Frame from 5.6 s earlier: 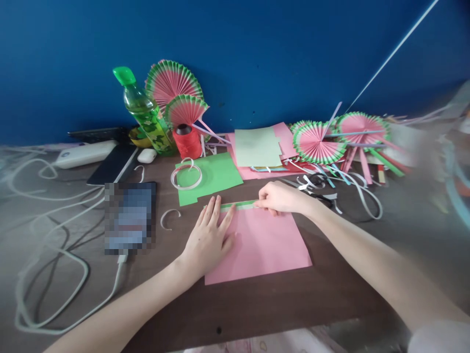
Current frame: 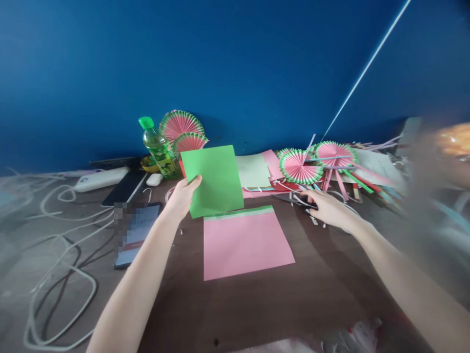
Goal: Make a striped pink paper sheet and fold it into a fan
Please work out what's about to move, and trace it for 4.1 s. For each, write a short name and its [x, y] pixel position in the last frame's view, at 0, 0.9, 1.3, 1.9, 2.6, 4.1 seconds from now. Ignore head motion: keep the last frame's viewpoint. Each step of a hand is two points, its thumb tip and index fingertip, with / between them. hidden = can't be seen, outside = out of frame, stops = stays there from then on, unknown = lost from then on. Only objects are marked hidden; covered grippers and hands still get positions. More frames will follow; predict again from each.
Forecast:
bright green paper sheet: [214, 180] [214, 182] [216, 180] [198, 168] [200, 171] [214, 180]
black-handled scissors: [308, 205] [303, 192] [295, 192] [245, 202] [247, 200] [251, 196]
left hand: [203, 176]/[205, 177] [204, 179]/[208, 178] [202, 178]/[206, 176] [185, 170]/[188, 171] [190, 172]/[192, 172] [208, 185]/[207, 178]
right hand: [312, 207]/[301, 196] [296, 191]/[308, 167] [290, 194]/[286, 188] [244, 210]/[240, 203] [245, 210]/[241, 202] [247, 204]/[242, 199]

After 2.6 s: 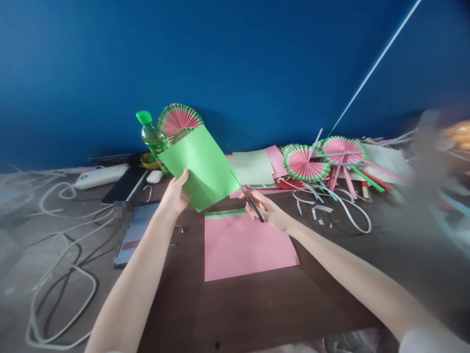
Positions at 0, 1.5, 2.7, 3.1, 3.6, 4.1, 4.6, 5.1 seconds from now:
bright green paper sheet: [201, 168] [214, 177] [222, 182] [230, 188] [230, 192] [235, 197] [235, 198] [202, 175]
black-handled scissors: [249, 200] [253, 195] [256, 196] [259, 194] [260, 194] [262, 189] stops
left hand: [189, 169]/[191, 169] [208, 183]/[207, 176] [218, 187]/[217, 180] [225, 193]/[224, 186] [228, 196]/[225, 188] [229, 200]/[228, 193] [228, 200]/[229, 194] [196, 178]/[198, 171]
right hand: [247, 210]/[243, 201] [250, 203]/[244, 197] [250, 201]/[245, 196] [253, 194]/[250, 196] [253, 194]/[254, 199] [257, 189]/[259, 195] [254, 193]/[258, 194] [260, 189]/[252, 182]

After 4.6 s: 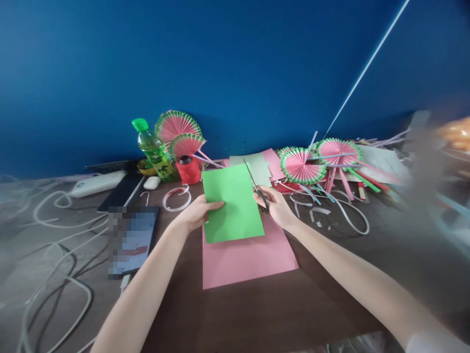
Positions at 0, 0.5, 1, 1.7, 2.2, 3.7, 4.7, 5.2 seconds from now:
bright green paper sheet: [232, 203] [199, 180] [188, 172] [205, 171] [207, 171] [208, 171] [204, 173] [203, 167]
black-handled scissors: [258, 191] [259, 193] [265, 190] [263, 215] [256, 216] [254, 216] [257, 210] [243, 209]
left hand: [226, 205]/[226, 199] [193, 183]/[195, 177] [183, 177]/[183, 170] [197, 179]/[199, 177] [200, 178]/[202, 177] [200, 179]/[202, 177] [202, 178]/[200, 181] [204, 179]/[204, 182]
right hand: [251, 197]/[255, 198] [256, 194]/[250, 186] [266, 190]/[255, 193] [264, 221]/[250, 221] [260, 222]/[243, 221] [257, 222]/[244, 224] [260, 219]/[253, 220] [240, 216]/[240, 214]

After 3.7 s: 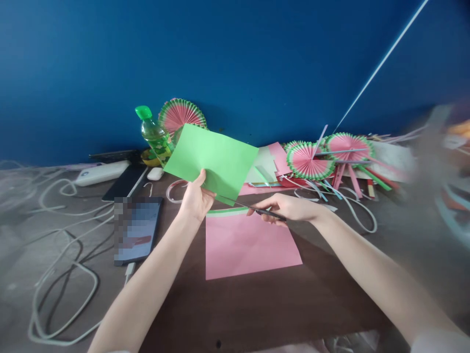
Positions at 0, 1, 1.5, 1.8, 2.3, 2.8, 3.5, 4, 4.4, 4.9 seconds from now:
bright green paper sheet: [212, 163] [209, 165] [207, 158] [214, 164] [219, 167] [218, 169] [218, 174] [217, 170] [216, 171] [201, 165]
black-handled scissors: [258, 210] [262, 204] [249, 202] [248, 202] [248, 201] [248, 201] [247, 200] [247, 200] [247, 201] [286, 199]
left hand: [204, 171]/[207, 168] [206, 169]/[204, 173] [209, 171]/[208, 174] [217, 176]/[216, 178] [222, 178]/[222, 181] [222, 179]/[222, 182] [222, 179]/[221, 181] [221, 179]/[222, 182] [219, 178]/[219, 181] [209, 176]/[208, 180]
right hand: [261, 216]/[248, 217] [265, 212]/[258, 213] [245, 209]/[245, 207] [242, 207]/[241, 205] [241, 209]/[240, 205] [241, 209]/[241, 206] [240, 210]/[243, 207] [240, 210]/[243, 209] [241, 209]/[241, 208] [281, 206]/[273, 198]

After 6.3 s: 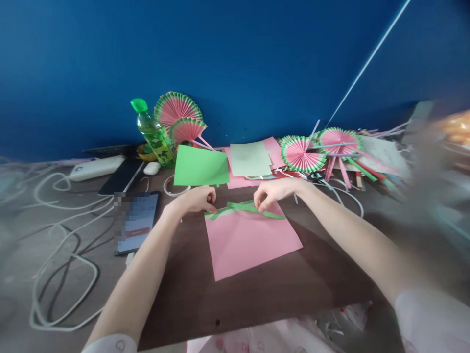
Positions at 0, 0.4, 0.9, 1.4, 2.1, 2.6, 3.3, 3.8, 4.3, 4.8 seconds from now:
right hand: [262, 212]/[261, 211] [265, 217]/[264, 216] [261, 218]/[262, 217] [259, 221]/[261, 216] [255, 219]/[260, 215] [253, 219]/[260, 210] [255, 221]/[263, 212] [249, 213]/[259, 206] [251, 216]/[261, 207] [251, 217]/[261, 207]

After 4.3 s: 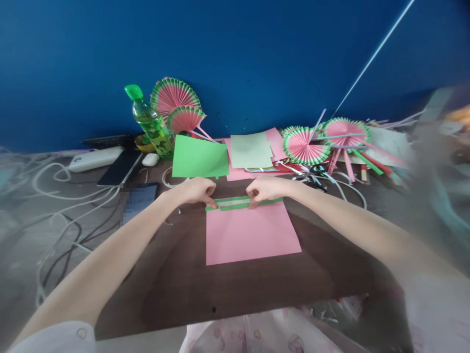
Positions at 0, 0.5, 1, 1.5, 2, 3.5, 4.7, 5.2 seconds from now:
white tape roll: [175, 177] [175, 177] [175, 177] [175, 177] [175, 177] [175, 177] [149, 161] [229, 172]
left hand: [217, 206]/[205, 197] [219, 207]/[206, 197] [220, 207]/[206, 197] [215, 205]/[206, 199] [216, 209]/[210, 205] [216, 208]/[208, 205] [157, 170]/[155, 170] [228, 186]/[224, 187]
right hand: [249, 208]/[260, 200] [249, 209]/[260, 200] [249, 208]/[259, 199] [249, 209]/[260, 199] [252, 208]/[261, 198] [251, 208]/[260, 200] [254, 167]/[260, 178] [245, 165]/[243, 162]

